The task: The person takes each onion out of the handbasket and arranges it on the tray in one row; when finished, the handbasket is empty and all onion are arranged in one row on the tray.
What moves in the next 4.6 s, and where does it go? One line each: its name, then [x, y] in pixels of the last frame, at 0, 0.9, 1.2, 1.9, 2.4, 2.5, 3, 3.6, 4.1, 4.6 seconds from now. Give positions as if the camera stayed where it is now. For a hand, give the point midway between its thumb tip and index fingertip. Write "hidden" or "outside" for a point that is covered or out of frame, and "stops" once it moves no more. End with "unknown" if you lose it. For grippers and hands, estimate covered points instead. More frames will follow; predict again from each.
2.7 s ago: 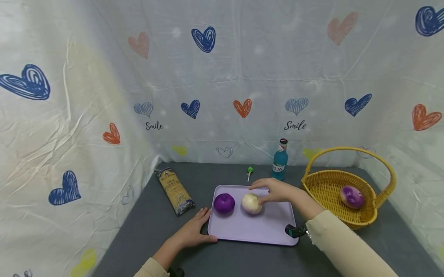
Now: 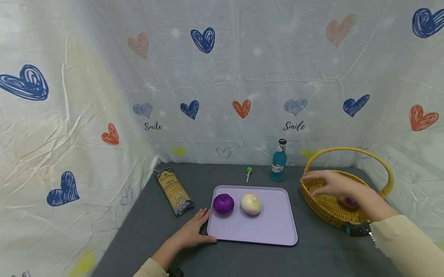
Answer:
purple and white onion: [350, 200] [350, 200] [350, 200] [351, 197] [352, 198] [352, 198] [349, 194] [338, 190] [331, 188] [328, 187]
right hand: [305, 187] [321, 188] [325, 189] [335, 193] [344, 196] [345, 196] [342, 194] [330, 190] [323, 189] [321, 189]

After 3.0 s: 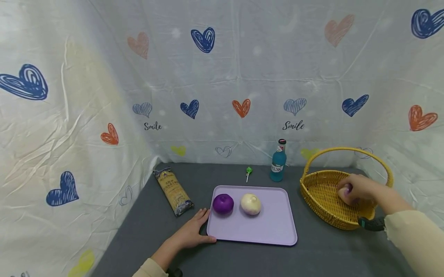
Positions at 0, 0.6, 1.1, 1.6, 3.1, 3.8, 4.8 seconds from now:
purple and white onion: [348, 194] [338, 190] [331, 187] [328, 187] [303, 191] [292, 194] [278, 202]
right hand: [342, 194] [329, 190] [323, 188] [320, 189] [297, 192] [286, 197] [272, 203]

